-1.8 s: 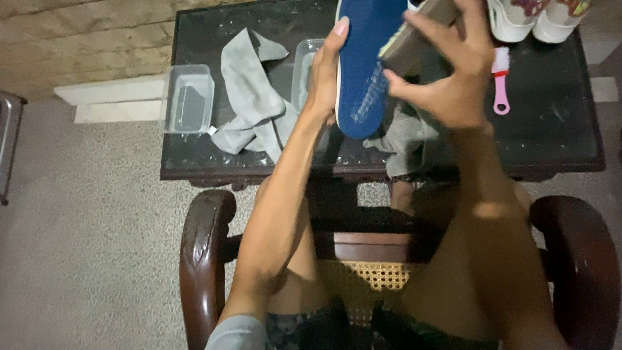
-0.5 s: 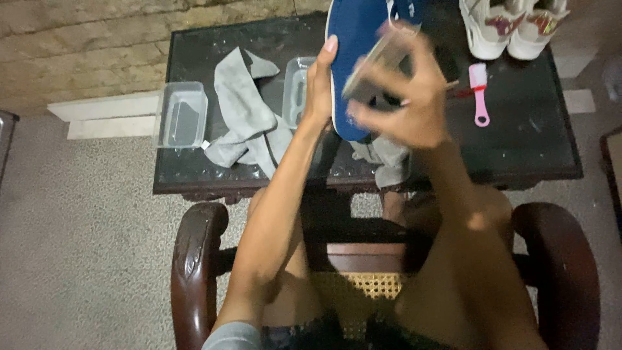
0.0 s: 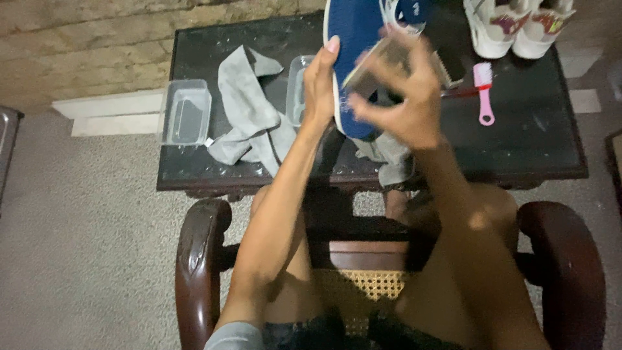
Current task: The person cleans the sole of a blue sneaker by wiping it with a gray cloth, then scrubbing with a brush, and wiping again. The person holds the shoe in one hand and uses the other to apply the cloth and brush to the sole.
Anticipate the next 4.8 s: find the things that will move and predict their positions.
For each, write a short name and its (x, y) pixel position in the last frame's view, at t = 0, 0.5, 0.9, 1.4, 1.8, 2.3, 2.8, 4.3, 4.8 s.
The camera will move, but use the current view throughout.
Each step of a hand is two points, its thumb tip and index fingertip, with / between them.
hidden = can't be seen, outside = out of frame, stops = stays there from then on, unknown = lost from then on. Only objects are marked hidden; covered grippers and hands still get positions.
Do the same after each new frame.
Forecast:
blue-soled sneaker: (354, 51) (344, 50) (344, 52) (345, 56) (340, 52) (323, 48) (320, 51) (353, 60) (354, 66)
wooden scrub brush with pale yellow bristles: (377, 64) (362, 82) (352, 99) (374, 73) (377, 60) (343, 111) (357, 83) (386, 62) (413, 48)
left hand: (333, 45)/(350, 52) (323, 45)/(341, 48) (326, 40)/(335, 61) (324, 46)/(342, 43) (318, 40)/(337, 36) (303, 36)/(324, 44) (294, 38)/(323, 43) (327, 45)/(358, 35) (326, 46)/(365, 58)
right hand: (354, 93)/(360, 61) (343, 110)/(350, 78) (336, 131)/(337, 104) (346, 101)/(354, 73) (349, 86)/(359, 60) (329, 142)/(331, 117) (333, 107)/(340, 80) (358, 90)/(370, 55) (375, 76)/(397, 42)

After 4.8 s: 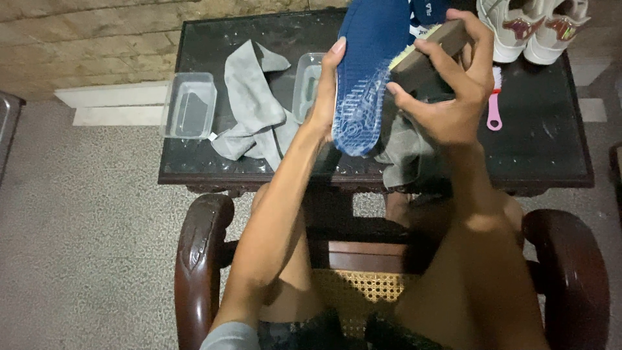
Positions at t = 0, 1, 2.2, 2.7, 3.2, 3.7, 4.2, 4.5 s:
blue-soled sneaker: (367, 66) (376, 68) (359, 55) (369, 58) (359, 57) (364, 59) stops
wooden scrub brush with pale yellow bristles: (430, 51) (413, 67) (369, 90) (401, 61) (374, 92) (389, 67) (394, 74) (385, 81)
left hand: (341, 45)/(378, 59) (358, 52)/(380, 62) (341, 47)/(354, 61) (353, 50)/(365, 60) (340, 45)/(358, 53) (347, 47)/(365, 49) (356, 51)/(349, 73) (349, 50)/(363, 49)
right hand: (389, 78)/(413, 44) (379, 102)/(394, 65) (345, 117)/(351, 90) (372, 78)/(383, 48) (352, 111)/(360, 85) (362, 86)/(374, 59) (364, 93)/(372, 69) (358, 102)/(362, 79)

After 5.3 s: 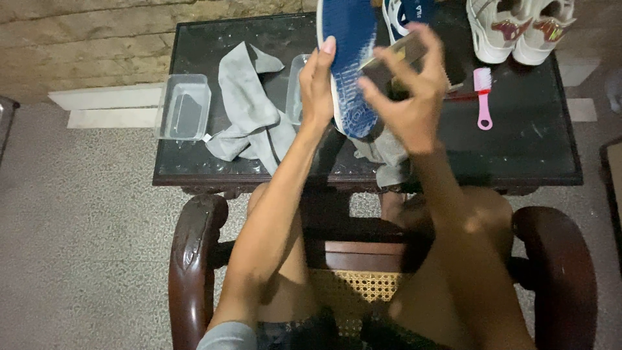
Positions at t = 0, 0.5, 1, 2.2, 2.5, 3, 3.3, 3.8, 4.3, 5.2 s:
blue-soled sneaker: (349, 56) (341, 48) (336, 44) (340, 56) (336, 57) (340, 54) (324, 45) (315, 51) (347, 65) (356, 63)
wooden scrub brush with pale yellow bristles: (393, 61) (365, 88) (379, 79) (359, 96) (353, 108) (380, 78) (371, 78) (361, 95) (394, 54) (406, 55)
left hand: (331, 45)/(339, 63) (321, 34)/(341, 46) (316, 32)/(332, 34) (323, 39)/(342, 74) (316, 39)/(340, 72) (319, 35)/(342, 55) (297, 30)/(328, 44) (285, 36)/(326, 40) (324, 40)/(360, 47) (335, 42)/(363, 52)
right hand: (364, 78)/(374, 51) (341, 117)/(346, 95) (354, 101)/(358, 80) (340, 126)/(342, 104) (332, 139)/(332, 116) (352, 105)/(362, 84) (344, 107)/(355, 82) (339, 124)/(347, 98) (358, 76)/(375, 51) (371, 73)/(387, 52)

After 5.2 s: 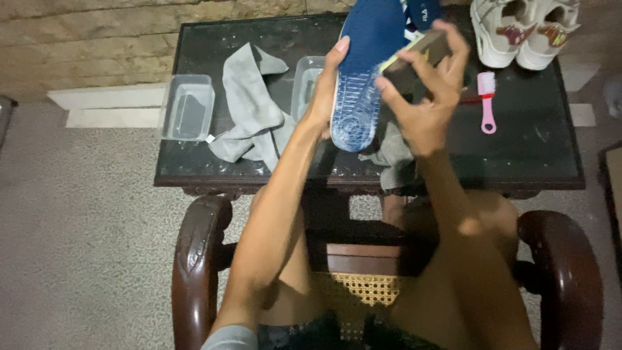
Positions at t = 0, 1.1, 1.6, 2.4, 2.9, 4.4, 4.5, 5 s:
blue-soled sneaker: (364, 66) (354, 60) (361, 57) (369, 61) (366, 58) (334, 56) (334, 56) (362, 62)
wooden scrub brush with pale yellow bristles: (415, 58) (387, 81) (385, 80) (400, 67) (394, 68) (456, 119) (455, 125) (425, 74)
left hand: (345, 44)/(371, 55) (333, 44)/(354, 50) (341, 44)/(360, 52) (358, 54)/(363, 66) (351, 51)/(363, 61) (300, 48)/(336, 40) (300, 48)/(335, 40) (333, 49)/(365, 43)
right hand: (379, 76)/(397, 55) (355, 103)/(364, 79) (354, 105)/(361, 81) (369, 85)/(378, 62) (362, 89)/(371, 71) (448, 93)/(450, 120) (439, 106)/(454, 123) (441, 68)/(446, 26)

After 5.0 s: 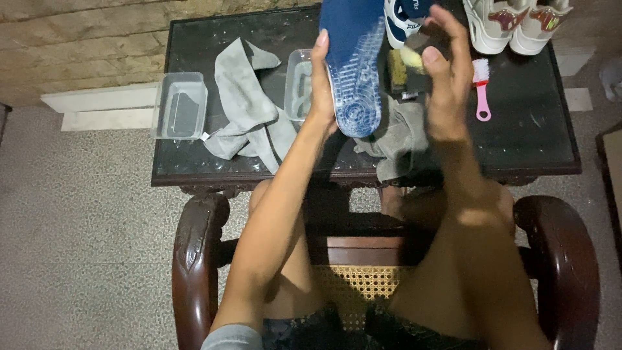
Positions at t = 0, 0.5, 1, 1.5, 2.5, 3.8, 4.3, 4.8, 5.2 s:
blue-soled sneaker: (353, 52) (357, 62) (360, 56) (347, 56) (349, 55) (344, 50) (339, 52) (354, 48) (353, 47)
wooden scrub brush with pale yellow bristles: (416, 62) (393, 57) (392, 67) (364, 108) (374, 87) (375, 93) (359, 112) (352, 104) (353, 101)
left hand: (323, 40)/(356, 33) (332, 44)/(356, 61) (338, 39)/(366, 62) (325, 40)/(352, 68) (328, 38)/(351, 57) (326, 32)/(349, 55) (320, 36)/(346, 64) (333, 35)/(357, 57) (332, 33)/(353, 64)
right hand: (432, 56)/(435, 12) (364, 83)/(374, 55) (364, 101)/(372, 76) (354, 143)/(354, 116) (351, 114)/(362, 90) (361, 126)/(368, 98) (346, 149)/(347, 121) (337, 135)/(340, 112) (337, 134)/(341, 109)

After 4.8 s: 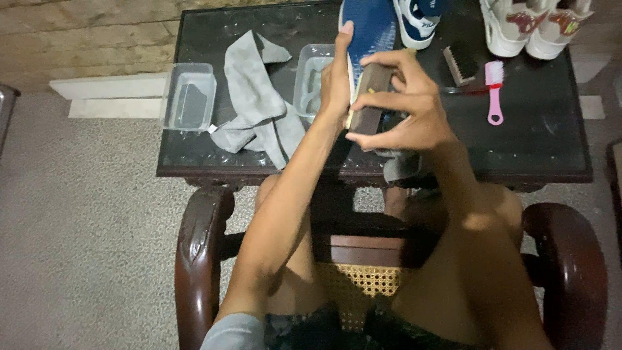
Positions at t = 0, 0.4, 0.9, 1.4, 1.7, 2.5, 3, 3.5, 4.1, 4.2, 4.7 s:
blue-soled sneaker: (368, 44) (368, 42) (334, 46) (335, 44) (340, 42) (384, 61) (340, 37) (345, 37) (371, 35) (367, 36) (353, 43)
wooden scrub brush with pale yellow bristles: (369, 99) (370, 96) (456, 63) (468, 90) (465, 96) (487, 97) stops
darker gray cloth: (404, 157) (404, 157) (404, 157) (404, 157) (404, 157) (441, 58) (395, 63) (455, 82) (419, 70) (419, 74) (409, 87)
left hand: (349, 30)/(371, 53) (348, 27)/(366, 60) (300, 27)/(351, 37) (301, 29)/(352, 39) (308, 26)/(347, 28) (364, 48)/(385, 54) (318, 25)/(357, 20) (313, 23)/(344, 20) (368, 45)/(366, 54) (366, 46)/(365, 55) (337, 39)/(345, 44)
right hand: (347, 132)/(353, 108) (348, 131)/(353, 106) (453, 53)/(455, 46) (491, 75)/(479, 74) (488, 77)/(489, 80) (448, 77)/(461, 52) (401, 82)/(396, 100) (441, 74)/(440, 67) (369, 95)/(390, 55) (376, 91)/(386, 57) (379, 90)/(396, 63)

